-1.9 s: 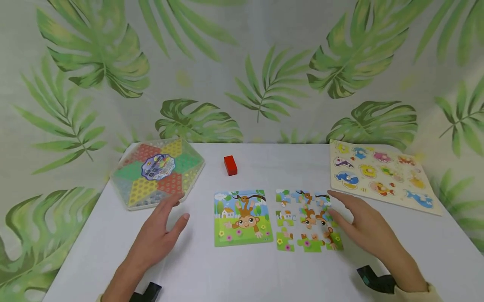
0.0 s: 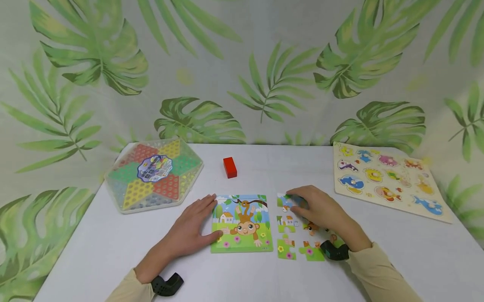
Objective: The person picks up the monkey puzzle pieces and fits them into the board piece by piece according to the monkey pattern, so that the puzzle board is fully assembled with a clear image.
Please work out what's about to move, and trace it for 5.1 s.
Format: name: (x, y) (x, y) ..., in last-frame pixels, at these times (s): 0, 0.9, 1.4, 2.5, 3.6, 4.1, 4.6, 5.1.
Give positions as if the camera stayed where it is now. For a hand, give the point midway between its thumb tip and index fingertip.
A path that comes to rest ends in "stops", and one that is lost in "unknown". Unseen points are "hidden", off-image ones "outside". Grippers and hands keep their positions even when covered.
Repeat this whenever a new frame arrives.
puzzle piece with cloud and leaf: (284, 201) (285, 201) (284, 201) (262, 197) (241, 203) (231, 205) (227, 205) (225, 206)
right hand: (292, 201) (291, 200) (290, 199) (270, 197) (250, 200) (240, 202) (235, 204) (234, 206)

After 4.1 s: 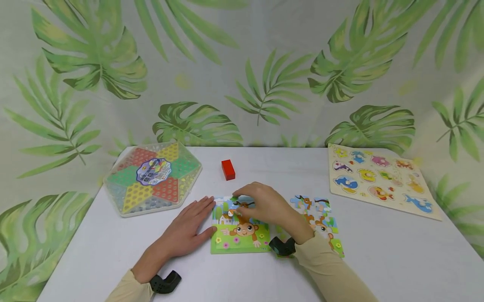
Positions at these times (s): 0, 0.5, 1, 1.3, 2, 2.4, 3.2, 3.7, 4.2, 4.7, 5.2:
right hand: (239, 203) (234, 205) (232, 208) (232, 207) (235, 205) (248, 201) (288, 192) (293, 192) (301, 194) (308, 196) (310, 199)

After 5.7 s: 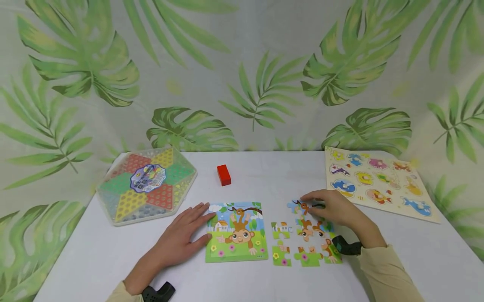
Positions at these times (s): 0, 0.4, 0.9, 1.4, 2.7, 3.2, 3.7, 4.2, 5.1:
puzzle piece with monkey tail: (299, 207) (299, 207) (299, 207) (299, 206) (298, 202) (282, 197) (264, 196) (260, 199) (253, 203)
right hand: (307, 205) (306, 205) (304, 206) (304, 206) (303, 202) (287, 198) (270, 197) (266, 200) (258, 206)

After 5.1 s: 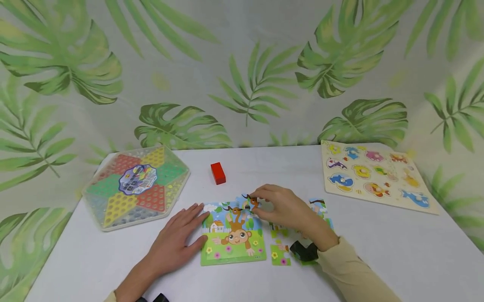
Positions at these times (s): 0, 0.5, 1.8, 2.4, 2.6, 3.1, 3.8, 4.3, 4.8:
puzzle piece with monkey tail: (249, 202) (236, 212) stops
right hand: (254, 205) (244, 212) (240, 216) (238, 216) (238, 217) (240, 218) (258, 212) (275, 204) (293, 193)

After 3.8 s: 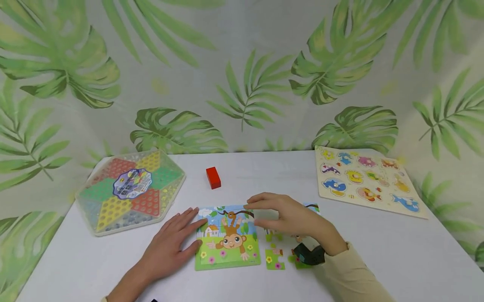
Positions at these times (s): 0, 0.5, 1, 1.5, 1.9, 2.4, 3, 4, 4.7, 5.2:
right hand: (252, 215) (270, 208) (287, 197) (302, 194) (309, 192) (311, 199) (312, 206) (313, 210) stops

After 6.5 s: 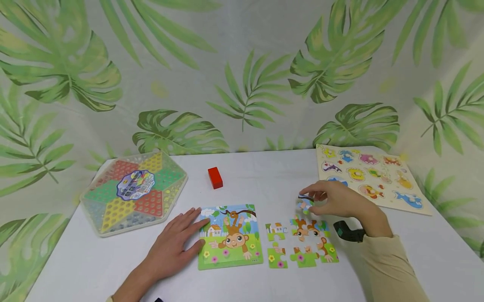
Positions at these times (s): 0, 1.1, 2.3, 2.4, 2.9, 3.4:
puzzle piece with dark branch: (305, 203) (292, 200) (277, 204) (275, 205) (264, 209) (254, 212)
right hand: (307, 202) (295, 199) (280, 204) (278, 204) (267, 207) (257, 210)

